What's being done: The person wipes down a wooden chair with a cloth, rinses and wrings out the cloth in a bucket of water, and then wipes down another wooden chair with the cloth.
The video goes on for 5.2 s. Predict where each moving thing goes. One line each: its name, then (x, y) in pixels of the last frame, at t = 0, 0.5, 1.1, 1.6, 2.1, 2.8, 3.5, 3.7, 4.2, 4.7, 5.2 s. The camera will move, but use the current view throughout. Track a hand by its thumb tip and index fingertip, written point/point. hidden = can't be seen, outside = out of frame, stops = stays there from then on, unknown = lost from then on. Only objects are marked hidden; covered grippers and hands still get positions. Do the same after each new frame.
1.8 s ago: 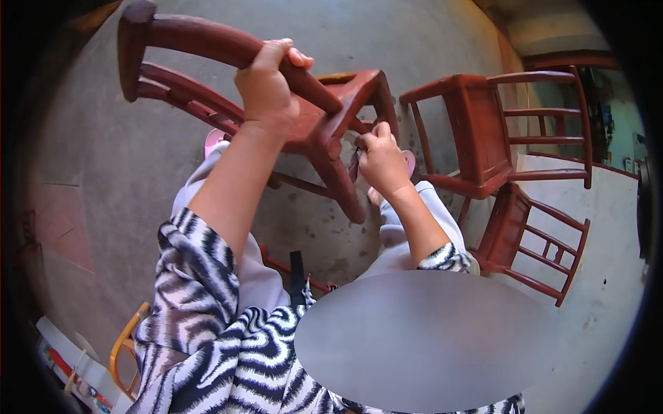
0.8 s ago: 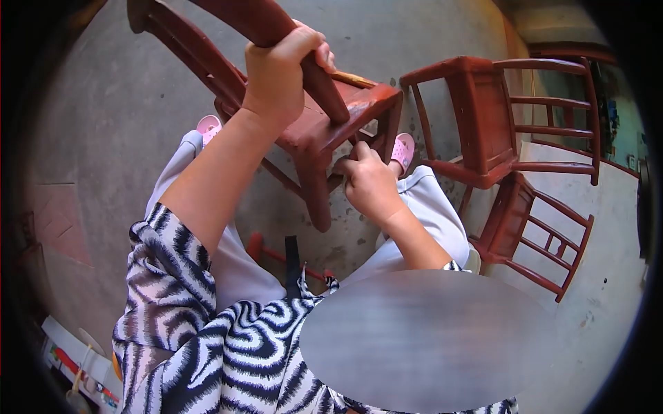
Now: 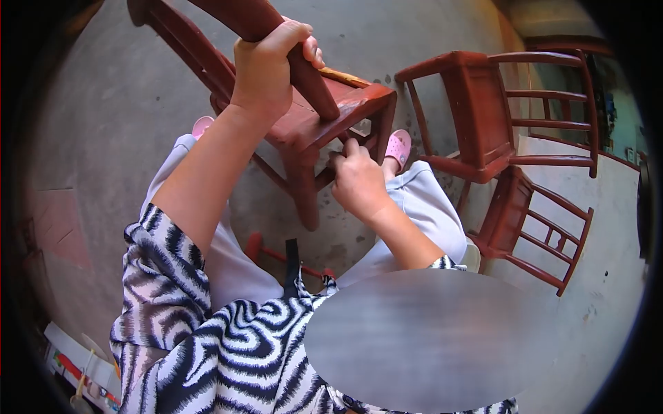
worn red wooden chair: (298, 117) (284, 112) (275, 111) (283, 122) (271, 122) (268, 115) (268, 110) (269, 112) (272, 111) (270, 110) (249, 104)
white cleaning cloth: (357, 157) (367, 155) (360, 142) (346, 175) (335, 181) (356, 166) (356, 147) (354, 134) (336, 155) (373, 101) (373, 113)
left hand: (306, 27)/(302, 37) (271, 28)/(271, 37) (256, 25)/(256, 36) (280, 27)/(276, 40) (283, 30)/(282, 36) (260, 23)/(263, 29) (239, 17)/(240, 29) (245, 17)/(244, 30) (245, 15)/(242, 31) (239, 14)/(235, 28) (192, 29)/(191, 37)
right hand: (342, 170)/(334, 160) (376, 137)/(368, 131) (369, 127)/(367, 121) (343, 148)/(336, 137) (333, 164)/(320, 148) (364, 156)/(360, 136) (375, 139)/(386, 106) (368, 135)/(376, 117) (342, 153)/(352, 150) (379, 113)/(382, 97) (386, 114)/(392, 101)

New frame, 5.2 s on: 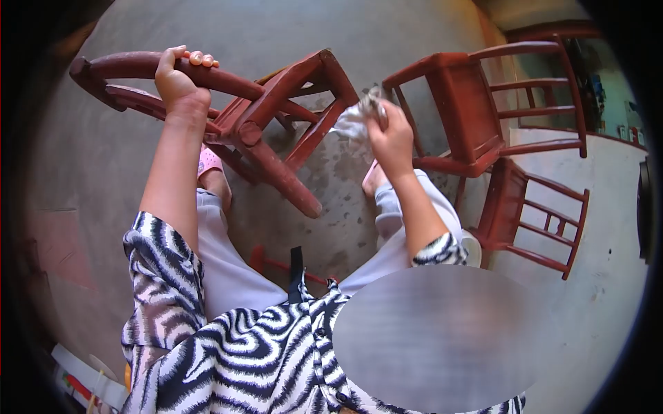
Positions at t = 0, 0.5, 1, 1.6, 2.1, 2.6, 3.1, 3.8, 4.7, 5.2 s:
worn red wooden chair: (240, 116) (237, 119) (243, 113) (252, 107) (249, 106) (248, 113) (252, 116) (251, 115) (244, 114) (227, 115)
white cleaning cloth: (358, 116) (363, 120) (293, 164) (326, 122) (360, 96) (345, 114) (304, 141) (296, 157) (276, 202) (338, 174)
left hand: (184, 47)/(184, 56) (194, 46)/(193, 55) (199, 33)/(197, 45) (209, 35)/(207, 41) (201, 42)/(199, 47) (207, 43)/(205, 53) (208, 46)/(209, 53) (225, 35)/(224, 45) (211, 34)/(208, 45) (178, 48)/(178, 71)
right hand: (371, 116)/(375, 103) (368, 122)/(369, 114) (293, 178)/(296, 159) (328, 142)/(328, 123) (367, 106)/(370, 93) (346, 127)/(350, 112) (310, 140)/(309, 130) (302, 174)/(294, 149) (288, 214)/(274, 206) (360, 176)/(339, 156)

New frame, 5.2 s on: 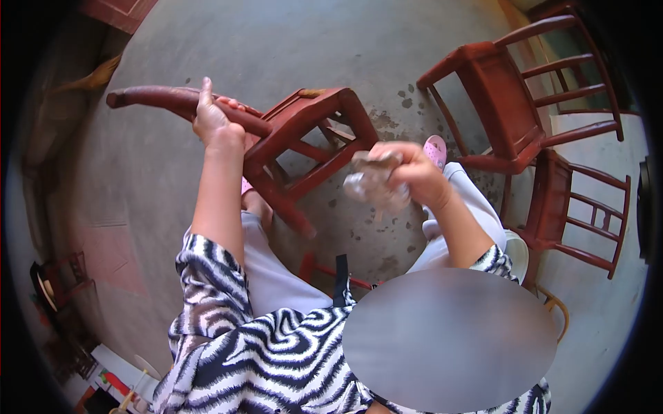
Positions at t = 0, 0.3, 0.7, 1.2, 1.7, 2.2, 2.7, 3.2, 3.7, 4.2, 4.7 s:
worn red wooden chair: (267, 135) (297, 109) (285, 92) (263, 104) (260, 110) (265, 100) stops
white cleaning cloth: (375, 182) (432, 112) (431, 117) (421, 118) (423, 113) (389, 112) (409, 124) (498, 223) (459, 241) (456, 240) (453, 238)
left hand: (209, 79)/(213, 99) (259, 81)/(254, 81) (238, 95)/(238, 91) (199, 118)/(191, 115) (220, 118)/(195, 125) (367, 113)/(367, 108) (367, 126)/(365, 114) (495, 226)/(495, 218) (479, 241)/(480, 235) (454, 240)/(452, 236) (451, 218)/(444, 224)
right hand: (396, 183)/(374, 165) (455, 114)/(445, 89) (456, 115)/(448, 92) (443, 113)/(436, 95) (442, 105)/(433, 90) (418, 101)/(403, 84) (456, 120)/(453, 109) (514, 226)/(514, 218) (456, 234)/(454, 230) (439, 235)/(442, 232) (460, 238)/(458, 232)

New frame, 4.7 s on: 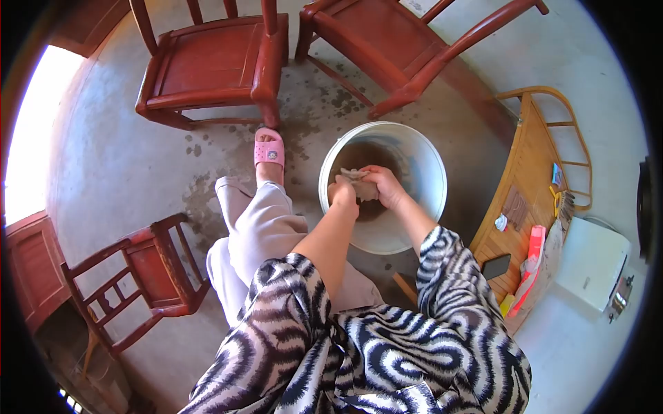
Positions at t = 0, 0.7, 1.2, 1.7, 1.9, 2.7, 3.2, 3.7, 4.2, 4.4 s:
white cleaning cloth: (360, 184) (368, 172) (375, 184) (363, 179) (370, 185) (382, 182) (366, 173) (382, 186) (386, 177) (389, 177)
left hand: (338, 174)/(344, 181) (355, 167)/(366, 173) (345, 173)/(348, 176) (347, 176)/(349, 177) (348, 164)/(356, 180) (367, 161)/(378, 167) (357, 155)/(368, 163) (369, 157)/(381, 164) (366, 153)/(380, 157) (361, 153)/(374, 157)
right hand: (364, 178)/(358, 175) (359, 178)/(367, 188) (385, 167)/(383, 175) (368, 172)/(364, 172) (374, 174)/(371, 177) (379, 153)/(381, 168) (359, 182)/(369, 190) (374, 150)/(381, 165) (394, 152)/(386, 165) (398, 162)/(394, 167)

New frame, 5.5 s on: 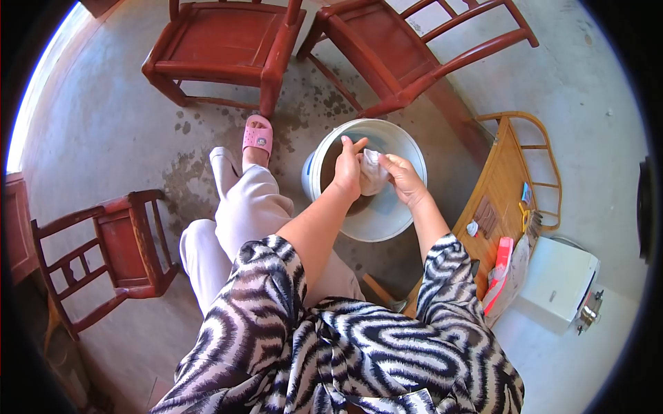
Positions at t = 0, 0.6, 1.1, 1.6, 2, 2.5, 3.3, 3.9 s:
white cleaning cloth: (372, 172) (381, 162) (380, 164) (358, 160) (356, 177) (340, 174) (354, 169) (368, 176)
left hand: (344, 137)/(369, 144) (359, 138)/(365, 144) (368, 142)/(372, 151) (350, 149)/(358, 160) (348, 170)/(338, 174) (346, 177)/(337, 175) (349, 154)/(359, 160) (362, 147)/(365, 156)
right hand: (381, 156)/(376, 166) (395, 149)/(390, 155) (396, 148)/(389, 157) (354, 159)/(356, 170) (362, 161)/(361, 170) (345, 176)/(345, 175) (358, 162)/(360, 173) (380, 156)/(374, 165)

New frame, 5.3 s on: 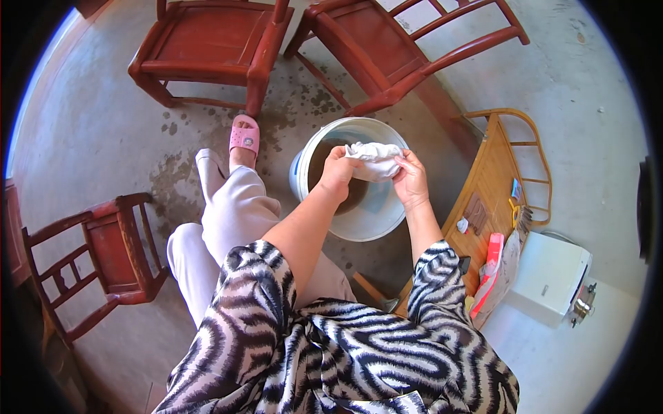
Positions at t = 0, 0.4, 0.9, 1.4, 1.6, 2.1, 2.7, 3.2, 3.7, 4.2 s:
white cleaning cloth: (374, 161) (359, 175) (349, 167) (371, 166) (363, 167) (339, 170) (327, 174) (316, 178) (370, 155) (377, 160)
left hand: (362, 162)/(357, 150) (343, 139)/(353, 148) (350, 149)/(357, 158) (356, 147)/(356, 148) (344, 145)/(347, 147) (333, 163)/(331, 166) (354, 163)/(348, 160) (348, 160)/(349, 157) (338, 171)/(340, 167) (336, 164)/(334, 159)
right hand: (399, 154)/(397, 150) (370, 155)/(368, 167) (354, 154)/(357, 168) (395, 161)/(389, 148) (384, 160)/(381, 154) (348, 157)/(347, 155) (324, 174)/(320, 174) (346, 171)/(347, 170) (392, 148)/(388, 151) (400, 148)/(393, 147)

